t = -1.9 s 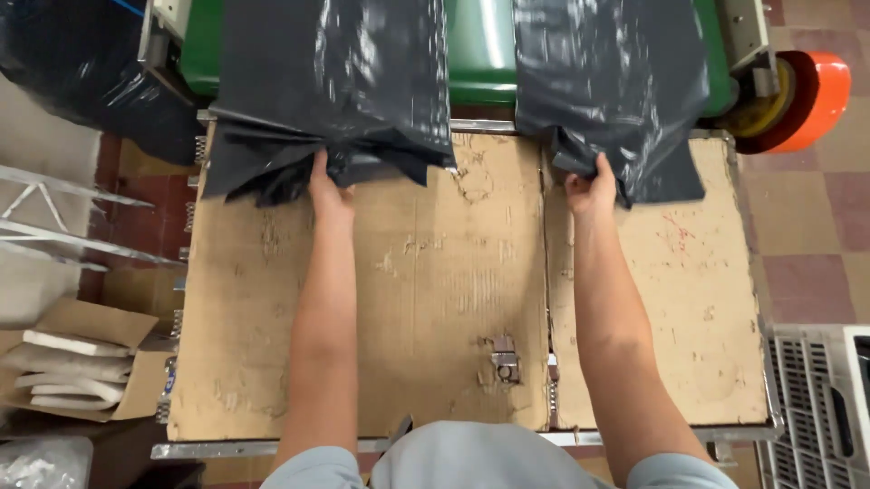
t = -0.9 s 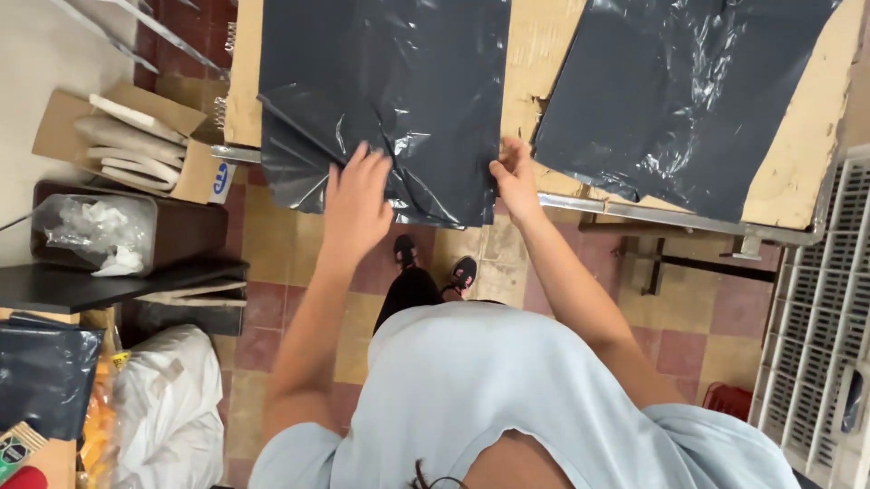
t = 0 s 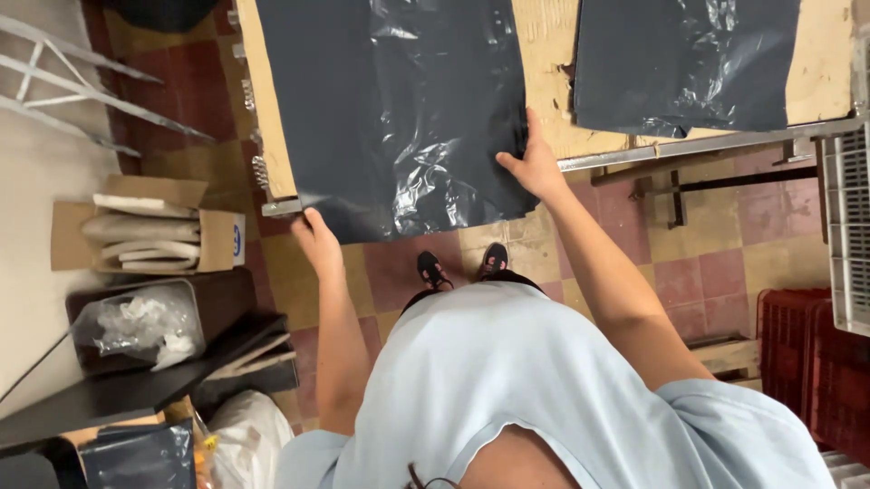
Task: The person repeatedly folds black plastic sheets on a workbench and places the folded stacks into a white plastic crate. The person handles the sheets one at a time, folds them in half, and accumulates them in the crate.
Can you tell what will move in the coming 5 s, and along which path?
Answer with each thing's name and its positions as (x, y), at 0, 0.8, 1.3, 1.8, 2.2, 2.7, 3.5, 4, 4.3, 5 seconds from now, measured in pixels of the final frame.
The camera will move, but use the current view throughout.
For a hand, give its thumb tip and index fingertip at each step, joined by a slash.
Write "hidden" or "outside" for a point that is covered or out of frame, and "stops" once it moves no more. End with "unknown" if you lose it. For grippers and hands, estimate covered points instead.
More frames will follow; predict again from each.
black plastic sheets: (401, 111) (402, 105) (419, 156) (405, 20) outside (402, 4) (412, 53) (414, 64) (428, 81) (406, 95)
left hand: (310, 210)/(301, 217) (330, 211)/(324, 207) (295, 288)/(281, 267) outside outside (406, 1)/outside (362, 26)/outside (372, 123)/(338, 70) (373, 163)/(364, 161) (357, 76)/(345, 76)
right hand: (496, 154)/(529, 108) (519, 151)/(524, 148) (616, 208)/(614, 185) outside outside outside (443, 56)/(436, 17) (469, 33)/outside (411, 177)/(397, 125) (542, 109)/(528, 110)

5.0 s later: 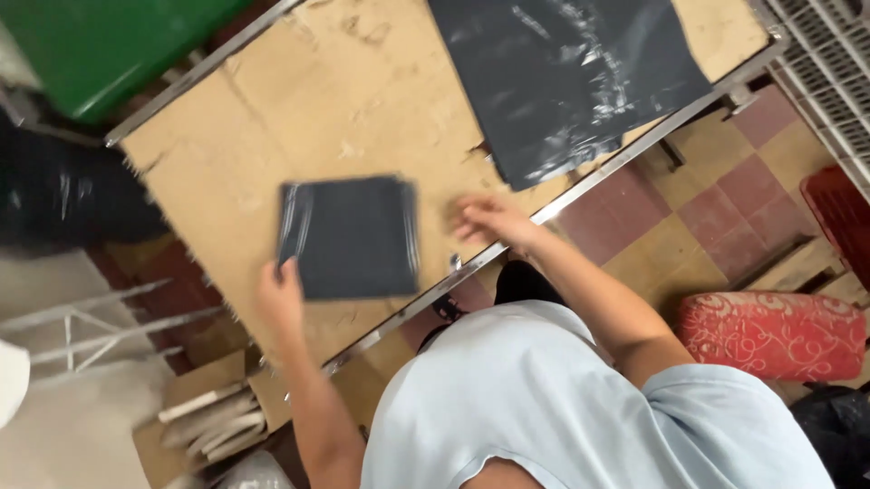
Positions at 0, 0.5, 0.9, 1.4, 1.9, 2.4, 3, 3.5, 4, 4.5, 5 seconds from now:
black plastic sheets: (349, 238) (322, 255) stops
black plastic sheets: (568, 75) (536, 61) (521, 48) (578, 131) (508, 80) (487, 76) (482, 71) (517, 123) (517, 106) (558, 122) (571, 108)
left hand: (298, 256)/(290, 258) (526, 162)/(525, 93) (508, 115)/(518, 90) (677, 205)/(706, 184) (385, 7)/(413, 12) (416, 54)/(390, 59) (537, 15)/(533, 15) (400, 91)/(434, 93) (522, 194)/(513, 180) (531, 59)/(545, 105) (536, 60)/(505, 53)
right hand: (465, 204)/(456, 205) (622, 72)/(615, 63) (588, 156)/(574, 153) (782, 71)/(760, 66) outside outside outside (646, 54)/(644, 51) (597, 151)/(565, 115) (608, 173)/(588, 167) (625, 112)/(607, 122)

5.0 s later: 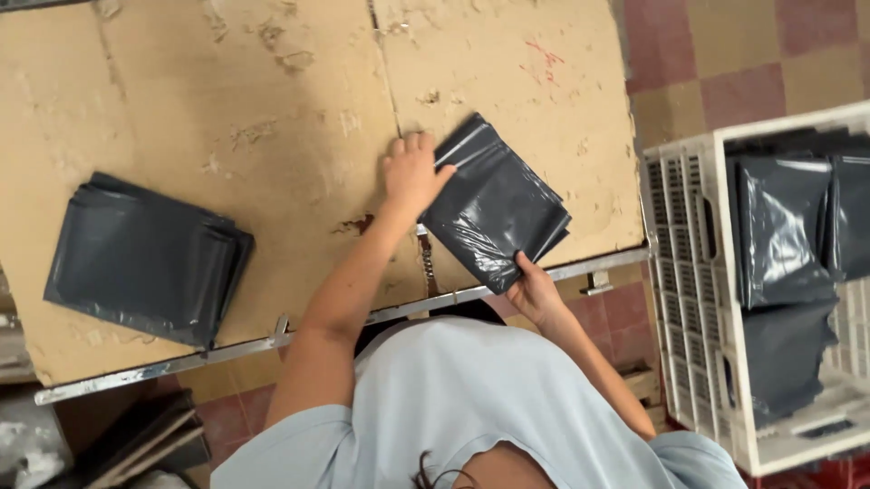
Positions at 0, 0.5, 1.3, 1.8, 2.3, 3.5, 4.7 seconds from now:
black plastic sheets: (150, 262) (150, 262) (160, 274) (202, 312) (670, 403) (810, 378) (820, 406)
black plastic sheets: (495, 204) (388, 277) (114, 284) (192, 329) (720, 434) (829, 383) (821, 401)
left hand: (456, 170)/(432, 149) (323, 313)/(306, 302) (104, 238)/(73, 227) (184, 294)/(166, 269) (630, 341)/(666, 311) (731, 352)/(803, 336) (596, 327)/(598, 321)
right hand: (518, 250)/(502, 249) (421, 237)/(430, 219) (202, 286)/(226, 257) (245, 304)/(269, 234) (681, 401)/(688, 397) (744, 416)/(793, 367) (637, 331)/(650, 308)

